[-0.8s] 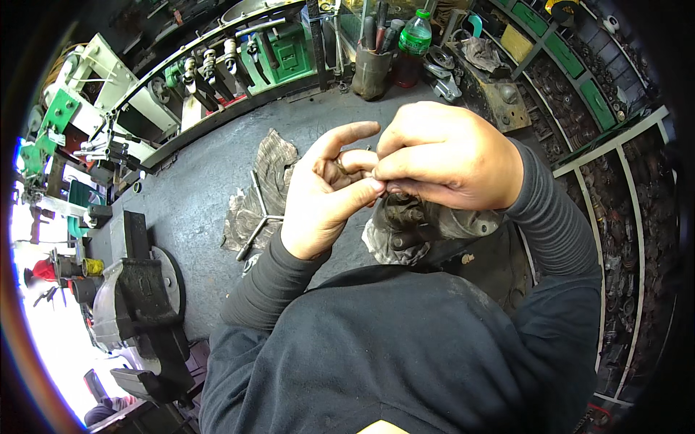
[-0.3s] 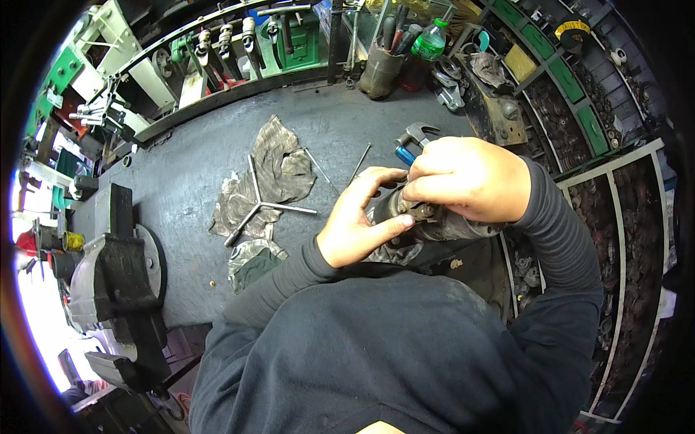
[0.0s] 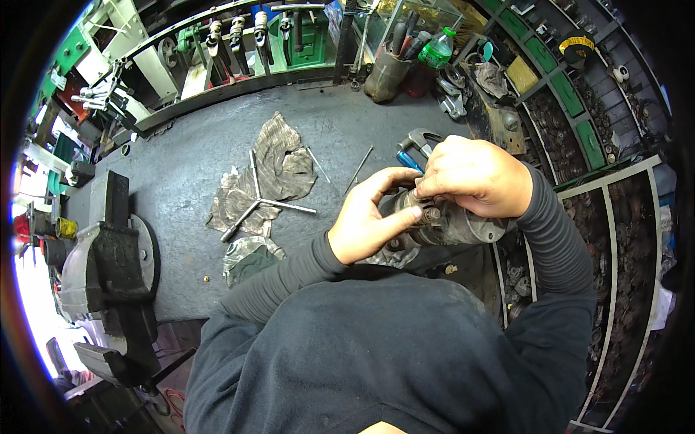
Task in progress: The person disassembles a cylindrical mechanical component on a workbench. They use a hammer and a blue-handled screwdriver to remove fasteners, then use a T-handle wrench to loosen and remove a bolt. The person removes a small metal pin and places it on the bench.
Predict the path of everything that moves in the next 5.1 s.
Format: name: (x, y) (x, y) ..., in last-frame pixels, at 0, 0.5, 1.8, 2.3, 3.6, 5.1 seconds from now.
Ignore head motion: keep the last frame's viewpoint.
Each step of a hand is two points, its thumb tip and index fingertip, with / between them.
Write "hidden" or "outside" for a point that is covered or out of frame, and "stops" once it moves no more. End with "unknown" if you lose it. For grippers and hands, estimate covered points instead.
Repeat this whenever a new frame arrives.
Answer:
left hand: (418, 208)/(418, 175) (418, 177)/(422, 162) (364, 156)/(384, 161) (368, 155)/(378, 149) (420, 216)/(418, 183) (421, 228)/(396, 163)
right hand: (446, 197)/(420, 192) (436, 201)/(415, 198) (512, 156)/(509, 142) (425, 208)/(407, 199) (440, 198)/(433, 186) (420, 195)/(429, 180)

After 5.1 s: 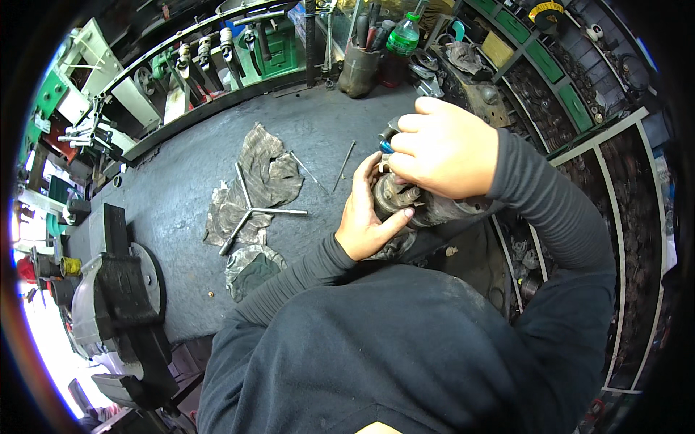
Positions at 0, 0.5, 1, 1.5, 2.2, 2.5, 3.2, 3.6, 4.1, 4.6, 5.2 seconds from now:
grey cylindrical starter motor: (429, 200) (428, 200) (407, 214) (421, 195) (430, 195) (429, 196) (425, 191) (426, 192) (429, 197) (449, 190) (456, 188)
left hand: (410, 212)/(374, 152) (409, 212)/(373, 152) (406, 211)/(375, 157) (409, 214)/(377, 156) (406, 216)/(378, 160) (403, 215)/(372, 158) (393, 219)/(353, 169) (394, 211)/(354, 171) (406, 208)/(362, 170) (442, 221)/(396, 157) (449, 202)/(456, 164)
right hand: (401, 179)/(408, 162) (399, 187)/(412, 160) (385, 186)/(379, 170) (436, 215)/(381, 146) (449, 194)/(395, 149) (449, 179)/(392, 150) (441, 217)/(429, 173) (446, 210)/(432, 173) (446, 205)/(433, 171) (482, 160)/(473, 151) (429, 182)/(431, 161)

